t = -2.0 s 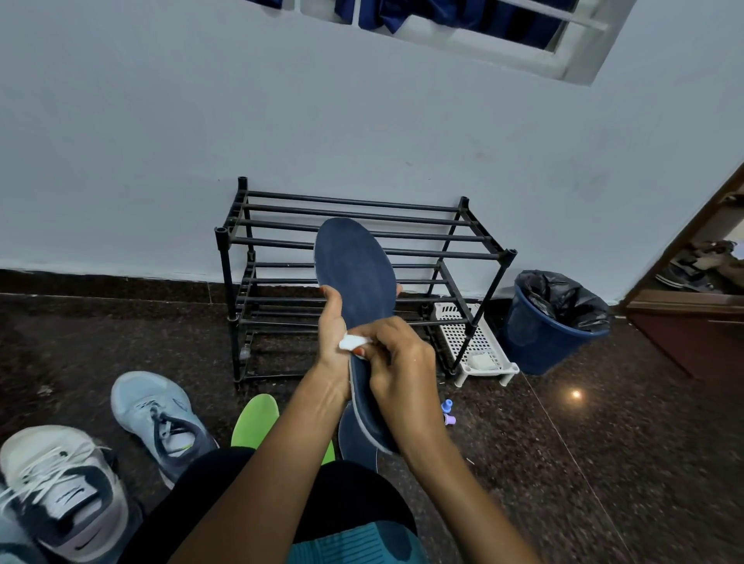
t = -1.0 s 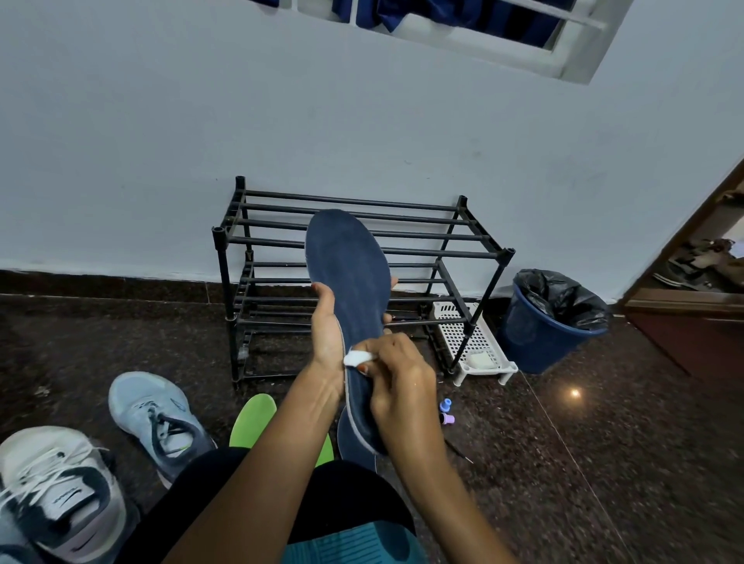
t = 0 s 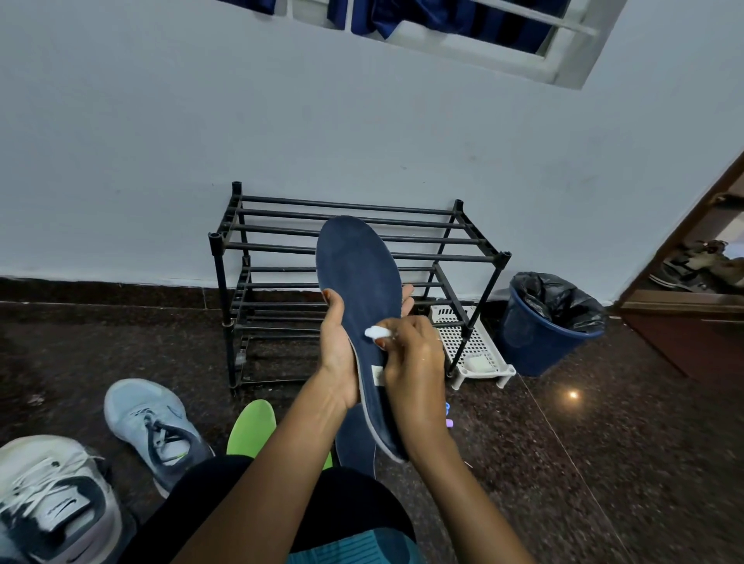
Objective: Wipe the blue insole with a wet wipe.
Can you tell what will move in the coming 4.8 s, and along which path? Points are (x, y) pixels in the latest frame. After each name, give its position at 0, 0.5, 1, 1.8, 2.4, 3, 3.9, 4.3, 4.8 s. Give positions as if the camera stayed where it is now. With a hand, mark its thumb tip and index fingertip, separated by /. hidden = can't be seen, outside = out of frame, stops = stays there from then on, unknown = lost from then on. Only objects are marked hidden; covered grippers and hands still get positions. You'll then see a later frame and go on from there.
blue insole: (369, 314) (381, 328) (373, 301) (375, 297) (375, 295) (359, 297) (369, 300) (390, 319) (381, 321)
white wet wipe: (377, 333) (406, 313) (393, 317) (386, 312) (373, 335) (362, 341) (388, 318) (409, 308) (402, 332)
left hand: (336, 283)/(409, 293) (386, 302)/(408, 316) (383, 303)/(402, 309) (382, 303)/(405, 309) (375, 296)/(399, 304) (358, 293)/(382, 302) (369, 303)/(392, 312) (400, 308)/(407, 312) (373, 302)/(401, 323)
right hand: (388, 340)/(375, 326) (404, 317)/(415, 300) (390, 320)/(388, 322) (390, 316)/(383, 309) (380, 340)/(371, 331) (372, 346)/(364, 335) (389, 319)/(387, 310) (408, 304)/(410, 295) (409, 336)/(398, 315)

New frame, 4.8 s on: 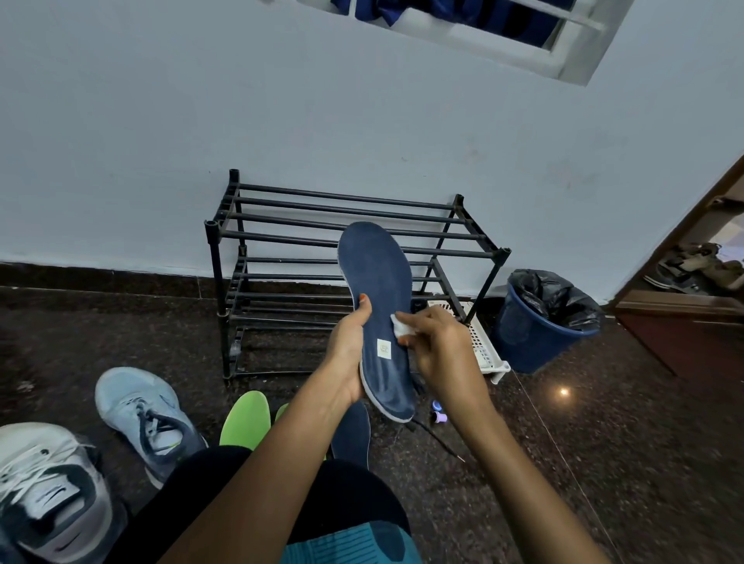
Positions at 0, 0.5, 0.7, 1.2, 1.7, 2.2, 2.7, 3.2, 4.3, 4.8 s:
blue insole: (380, 314) (381, 307) (385, 308) (382, 307) (379, 300) (374, 292) (371, 293) (378, 300) (374, 314) (376, 297)
white wet wipe: (401, 326) (390, 334) (394, 325) (383, 328) (376, 339) (368, 342) (394, 302) (385, 322) (397, 321) (386, 316)
left hand: (372, 295)/(400, 317) (371, 297)/(399, 317) (376, 298)/(404, 317) (370, 297)/(401, 314) (366, 290)/(401, 305) (359, 288)/(393, 303) (368, 298)/(403, 302) (367, 296)/(399, 307) (367, 285)/(398, 307) (359, 281)/(413, 304)
right hand: (408, 330)/(397, 309) (398, 334)/(387, 328) (400, 323)/(390, 319) (397, 335)/(382, 325) (381, 342)/(367, 337) (375, 345)/(359, 339) (403, 311)/(392, 305) (395, 329)/(383, 323) (393, 330)/(394, 315) (387, 323)/(379, 304)

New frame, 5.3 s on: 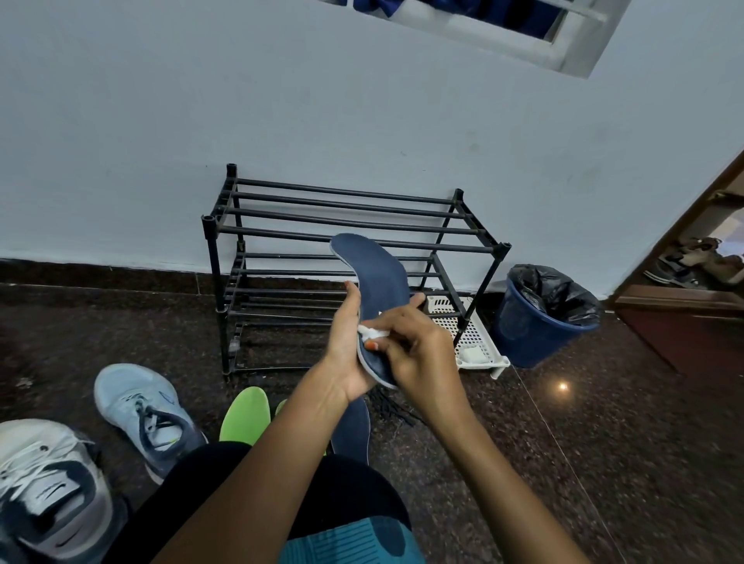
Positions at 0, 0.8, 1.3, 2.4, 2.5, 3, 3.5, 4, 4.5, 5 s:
blue insole: (380, 295) (375, 291) (367, 289) (367, 282) (364, 280) (361, 281) (359, 288) (371, 295) (366, 323) (369, 323)
white wet wipe: (371, 333) (366, 331) (364, 348) (374, 325) (370, 337) (369, 346) (374, 347) (391, 330) (381, 347) (375, 356)
left hand: (353, 280)/(417, 300) (359, 270)/(412, 296) (347, 269)/(405, 279) (345, 273)/(411, 279) (344, 272)/(408, 276) (342, 271)/(405, 276) (339, 272)/(403, 271) (358, 273)/(412, 275) (349, 312)/(388, 326) (345, 314)/(385, 320)
right hand: (375, 341)/(360, 325) (373, 335)/(357, 323) (367, 349)/(355, 342) (374, 328)/(366, 323) (376, 342)/(362, 333) (371, 352)/(358, 344) (373, 349)/(363, 342) (387, 335)/(383, 318) (374, 351)/(371, 336) (379, 363)/(365, 350)

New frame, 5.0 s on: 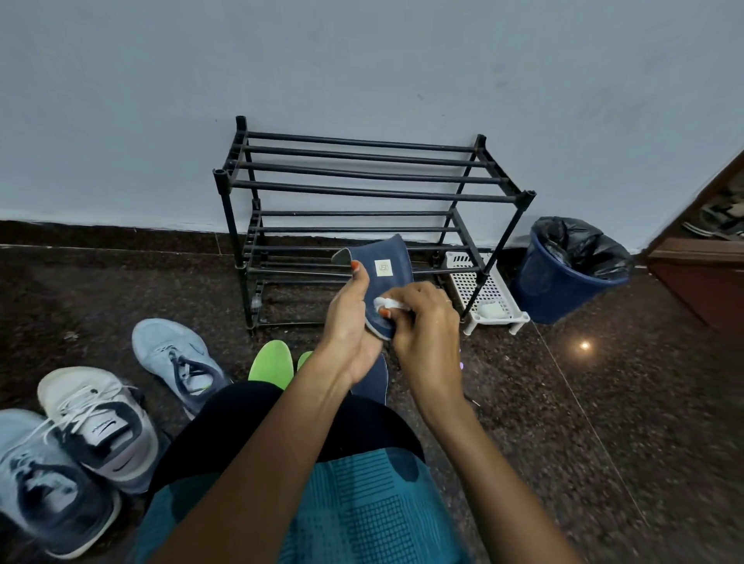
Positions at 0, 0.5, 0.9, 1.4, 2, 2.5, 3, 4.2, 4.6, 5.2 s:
blue insole: (382, 271) (377, 271) (403, 255) (400, 259) (395, 262) (394, 264) (386, 267) (398, 256) (403, 254) (398, 244)
white wet wipe: (388, 303) (396, 305) (421, 288) (418, 287) (406, 293) (414, 283) (401, 283) (401, 280) (392, 270) (392, 265)
left hand: (358, 263)/(398, 268) (366, 261)/(392, 266) (400, 317)/(416, 270) (398, 316)/(413, 270) (393, 315)/(411, 270) (394, 316)/(411, 269) (392, 313)/(410, 267) (392, 309)/(410, 264) (400, 312)/(424, 277) (389, 289)/(400, 250)
right hand: (393, 311)/(379, 298) (390, 306)/(389, 294) (414, 287)/(418, 276) (420, 288)/(411, 274) (413, 294)/(402, 283) (413, 281)/(408, 276) (403, 288)/(401, 285) (398, 279)/(398, 273) (397, 270)/(396, 266) (393, 269)/(394, 263)

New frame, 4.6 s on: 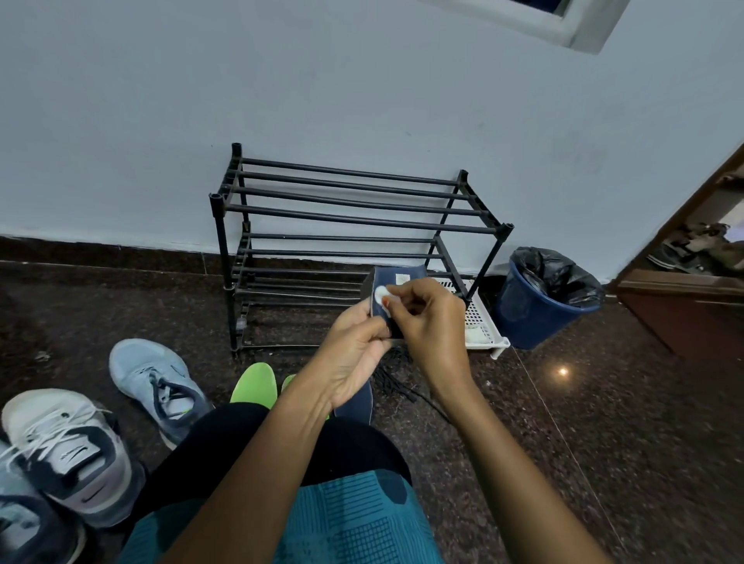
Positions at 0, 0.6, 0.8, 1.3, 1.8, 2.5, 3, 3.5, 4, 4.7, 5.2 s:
blue insole: (393, 280) (389, 271) (398, 272) (382, 293) (385, 293) (375, 314) (375, 314) (376, 310) (376, 310) (386, 312) (383, 309)
white wet wipe: (382, 295) (383, 291) (390, 284) (373, 307) (373, 305) (371, 289) (371, 289) (375, 283) (372, 285) (389, 280) (385, 276)
left hand: (390, 335)/(413, 302) (379, 313)/(390, 277) (387, 298)/(397, 274) (361, 297)/(387, 296) (365, 299)/(389, 299) (367, 297)/(390, 292) stops
right hand: (387, 296)/(386, 291) (383, 295)/(384, 288) (387, 291)/(390, 285) (374, 310)/(368, 299) (378, 307)/(372, 297) (377, 290)/(373, 282) (380, 292)/(376, 284) (385, 286)/(381, 279) (380, 288)/(374, 280) (398, 282)/(392, 274) (394, 278)/(386, 271)

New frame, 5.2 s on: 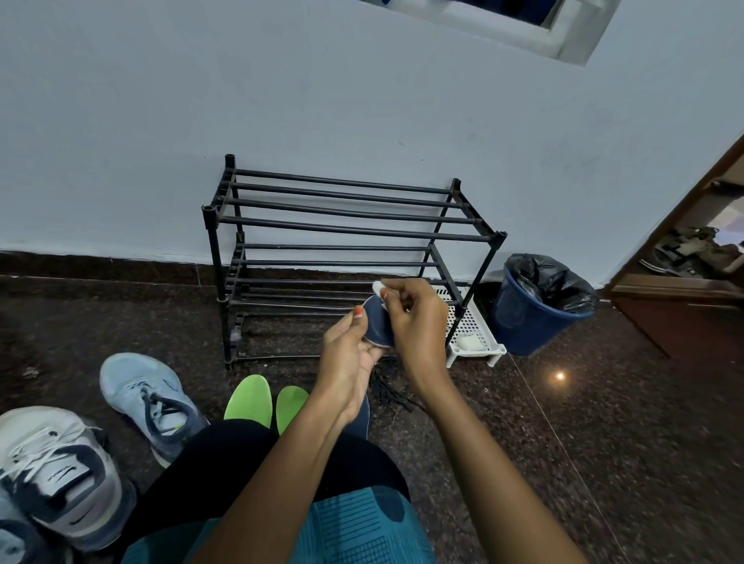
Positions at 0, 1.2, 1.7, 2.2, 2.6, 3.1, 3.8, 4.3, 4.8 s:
blue insole: (378, 321) (369, 306) (367, 308) (370, 305) (366, 312) (369, 311) (366, 308) stops
white wet wipe: (379, 287) (353, 327) (361, 326) (368, 315) (369, 313) (370, 312) hidden hidden (382, 308)
left hand: (366, 309)/(387, 301) (347, 306)/(362, 299) (351, 310)/(369, 299) (357, 309)/(373, 299) (360, 309)/(379, 302) (357, 309)/(376, 299) (344, 303)/(360, 296) (344, 305)/(362, 297) (354, 318)/(360, 297)
right hand: (388, 289)/(380, 282) (362, 333)/(355, 325) (370, 328)/(363, 322) (373, 314)/(369, 313) (371, 309)/(368, 312) (375, 312)/(371, 311) (363, 341)/(359, 345) (358, 327)/(352, 328) (375, 307)/(373, 300)

